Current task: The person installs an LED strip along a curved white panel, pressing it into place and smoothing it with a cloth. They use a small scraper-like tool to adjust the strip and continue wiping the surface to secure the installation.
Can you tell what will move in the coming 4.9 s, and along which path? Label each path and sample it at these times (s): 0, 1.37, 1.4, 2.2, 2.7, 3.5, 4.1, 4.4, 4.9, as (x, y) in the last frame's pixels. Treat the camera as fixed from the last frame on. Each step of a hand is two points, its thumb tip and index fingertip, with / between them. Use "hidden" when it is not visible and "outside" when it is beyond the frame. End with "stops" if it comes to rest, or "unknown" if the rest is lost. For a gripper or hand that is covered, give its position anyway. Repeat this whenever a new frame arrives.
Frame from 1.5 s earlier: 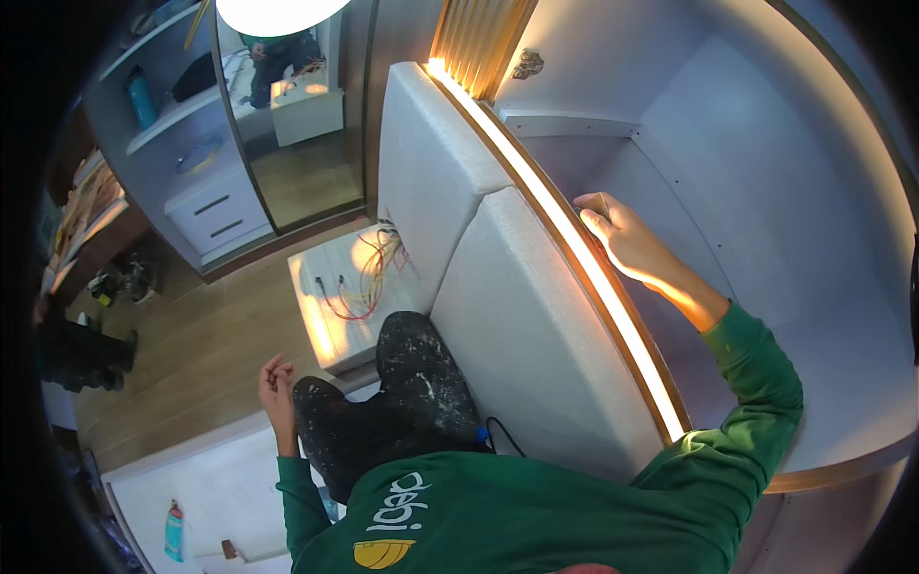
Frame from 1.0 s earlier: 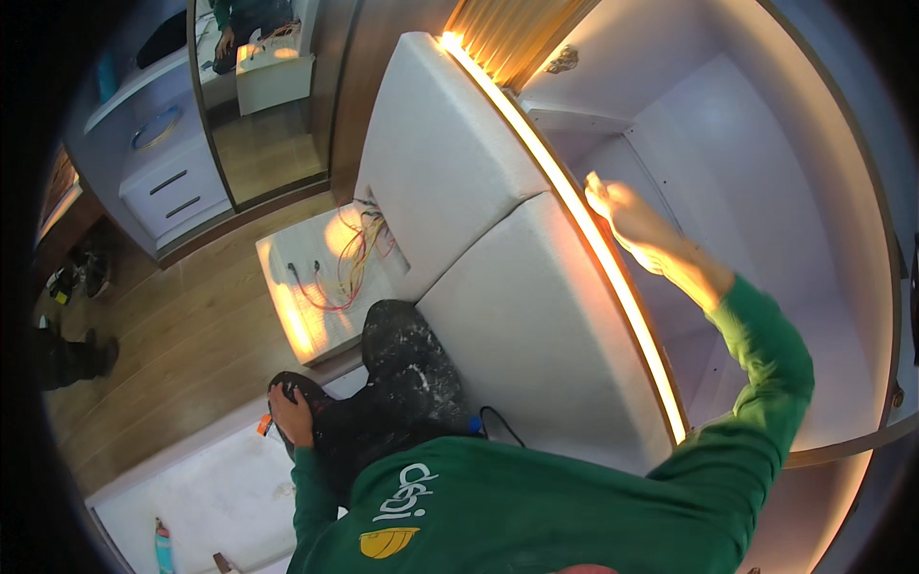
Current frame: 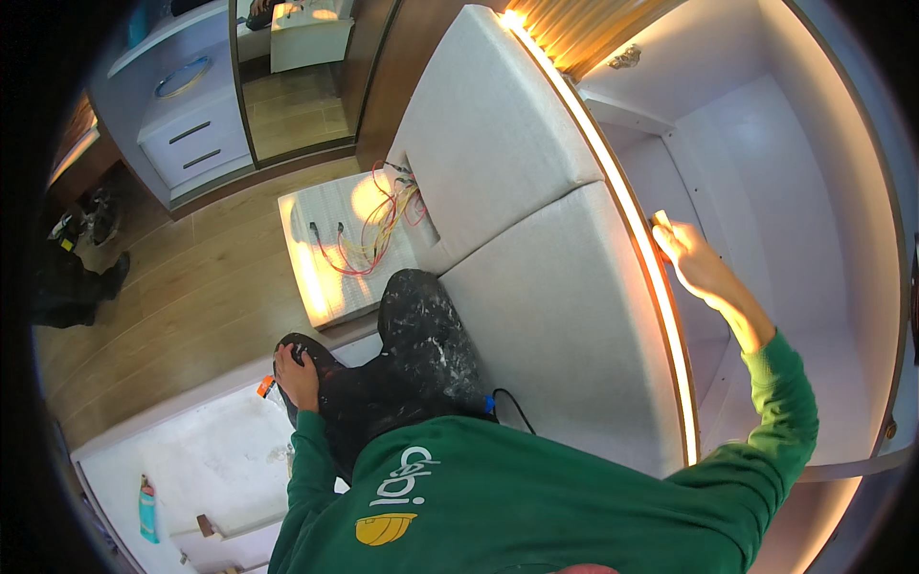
small folded piece of sandpaper: (659, 220) (665, 247) (656, 231) (654, 216) (687, 313) (608, 106) (675, 258) (666, 241) (692, 318)
right hand: (650, 219)/(641, 229) (657, 242)/(651, 239) (655, 235)/(649, 236) (652, 220)/(646, 235) (684, 312)/(681, 327) (597, 115)/(597, 104) (671, 272)/(666, 270) (660, 250)/(667, 268) (688, 316)/(679, 302)

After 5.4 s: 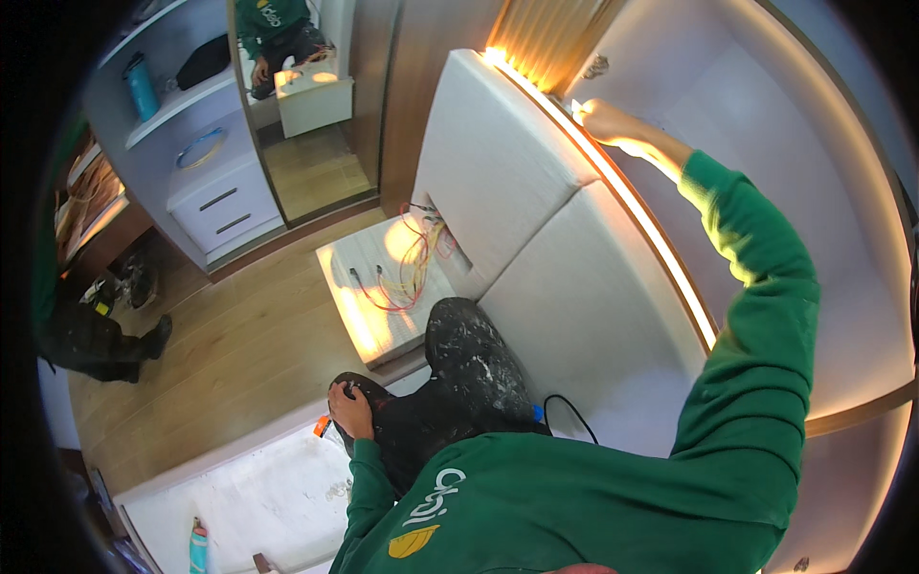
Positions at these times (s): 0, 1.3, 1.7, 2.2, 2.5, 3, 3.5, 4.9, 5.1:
small folded piece of sandpaper: (576, 109) (563, 96) (696, 262) (609, 140) (569, 101) (711, 295) (582, 116) (700, 149) (724, 145)
left hand: (354, 389)/(343, 384) (353, 388)/(342, 383) (352, 389)/(341, 384) (355, 391)/(343, 385) (354, 389)/(343, 383) (352, 390)/(340, 384) (352, 390)/(341, 386) (693, 373)/(704, 300) (641, 314)/(666, 235)
right hand: (573, 121)/(575, 123) (561, 111)/(561, 115) (693, 272)/(688, 279) (610, 151)/(609, 152) (570, 118)/(570, 119) (709, 298)/(706, 313) (578, 126)/(586, 142) (705, 164)/(697, 151) (728, 153)/(719, 133)

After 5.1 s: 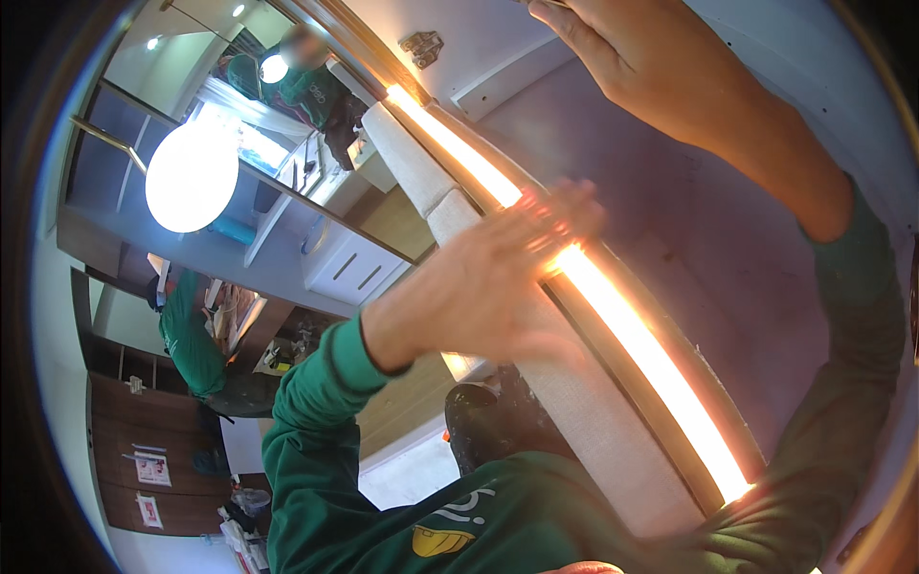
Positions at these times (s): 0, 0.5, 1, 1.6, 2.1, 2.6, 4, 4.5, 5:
small folded piece of sandpaper: (540, 3) (409, 153) (599, 270) hidden hidden hidden hidden hidden hidden
left hand: (572, 350)/(595, 208) (386, 191)/(411, 115) (555, 274)/(602, 234) (560, 269)/(606, 247) (547, 264)/(584, 246) (557, 260)/(586, 252) (509, 220)/(555, 203) (516, 216)/(557, 191) (500, 194)/(539, 177)
right hand: (540, 11)/outside (432, 162)/(415, 128) unknown

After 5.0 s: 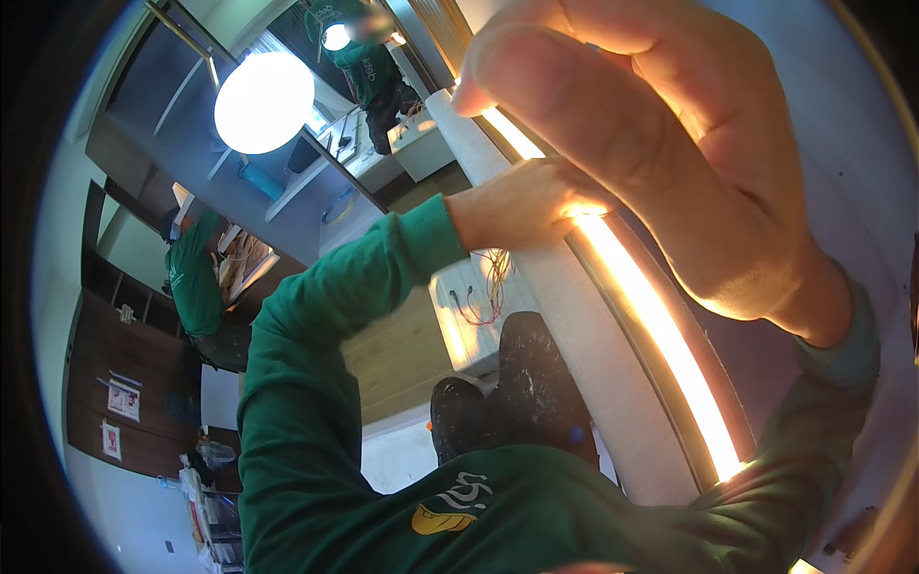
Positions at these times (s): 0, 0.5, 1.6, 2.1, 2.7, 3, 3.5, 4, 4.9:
small folded piece of sandpaper: hidden hidden hidden hidden hidden hidden (517, 36) outside (650, 16)
left hand: (549, 188)/(586, 180) (586, 218)/(625, 209) (618, 285)/(636, 277) (603, 256)/(631, 244) (580, 229)/(615, 220) (577, 221)/(611, 210) (497, 67)/(512, 24) (661, 324)/(677, 284) (474, 124)/(499, 101)

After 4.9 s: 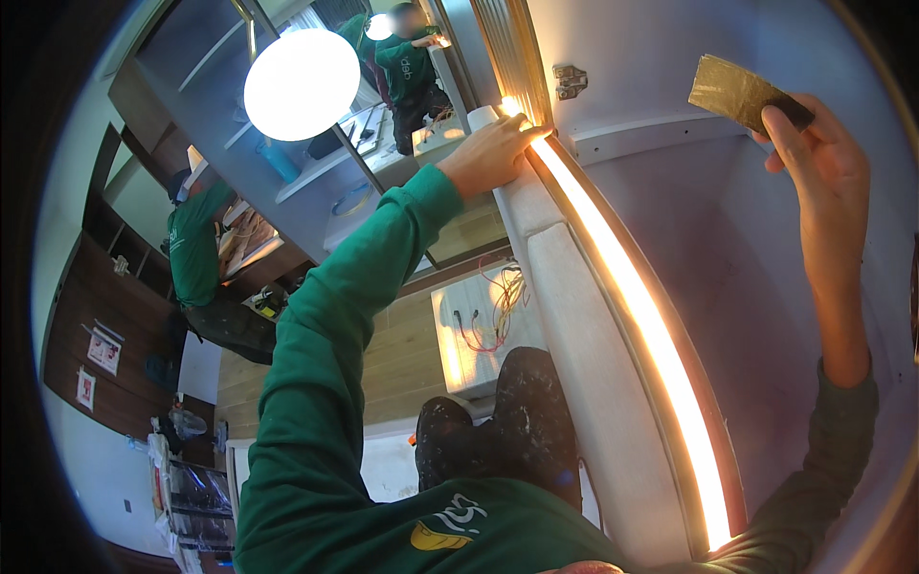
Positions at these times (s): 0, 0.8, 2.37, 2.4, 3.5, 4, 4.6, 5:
small folded piece of sandpaper: (747, 98) (691, 133) (607, 115) (589, 114) (556, 152) (559, 153) (560, 165) (561, 114)
left hand: (517, 151)/(547, 131) (593, 149)/(610, 114) (590, 119)/(612, 106) (576, 114)/(594, 98) (528, 152)/(564, 151) (529, 149)/(569, 150) (536, 161)/(568, 152) (546, 123)/(561, 114)
right hand: (763, 115)/(752, 112) (709, 141)/(695, 138) (641, 189)/(640, 150) (630, 208)/(633, 160) (515, 469)/(528, 452) (516, 477)/(535, 463) (517, 474)/(538, 460) (534, 467)/(536, 461)

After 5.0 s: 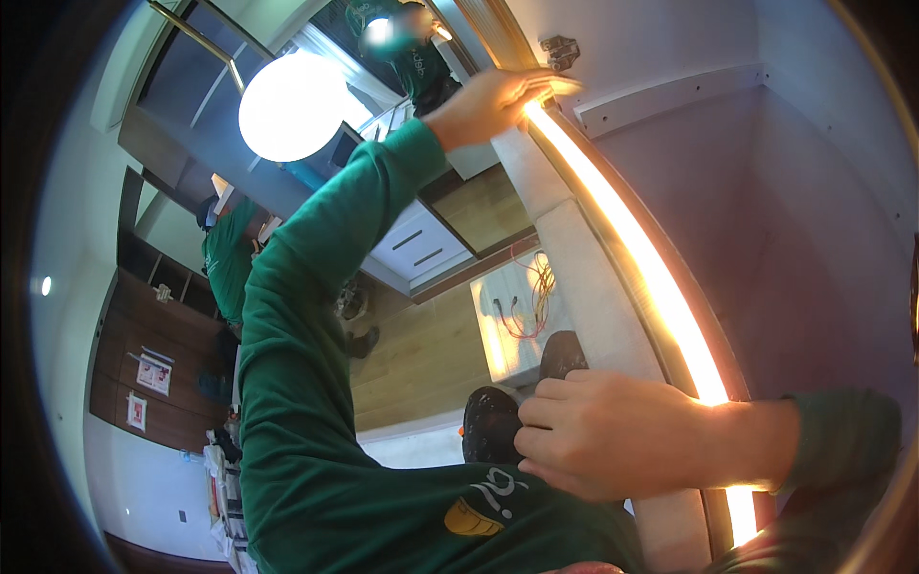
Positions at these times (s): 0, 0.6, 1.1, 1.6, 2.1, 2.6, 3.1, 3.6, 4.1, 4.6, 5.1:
small folded piece of sandpaper: (560, 88) (563, 124) (562, 121) (566, 120) (591, 152) (620, 189) (614, 183) (617, 174) (631, 200) (520, 198) (400, 206)
left hand: (546, 98)/(561, 87) (541, 123)/(564, 114) (535, 134)/(571, 116) (532, 137)/(572, 120) (550, 156)/(592, 143) (566, 182)/(619, 167) (551, 175)/(604, 163) (579, 181)/(634, 174) (576, 216)/(639, 202) (611, 244)/(675, 245) (394, 234)/(404, 188)
right hand: (552, 460)/(555, 455) (534, 470)/(557, 452) (534, 471)/(559, 456) (536, 471)/(558, 457) (540, 472)/(559, 458) (540, 462)/(556, 452) (549, 452)/(550, 446) (537, 468)/(551, 448) (534, 463)/(551, 447) (538, 468)/(548, 448) (544, 474)/(559, 456)

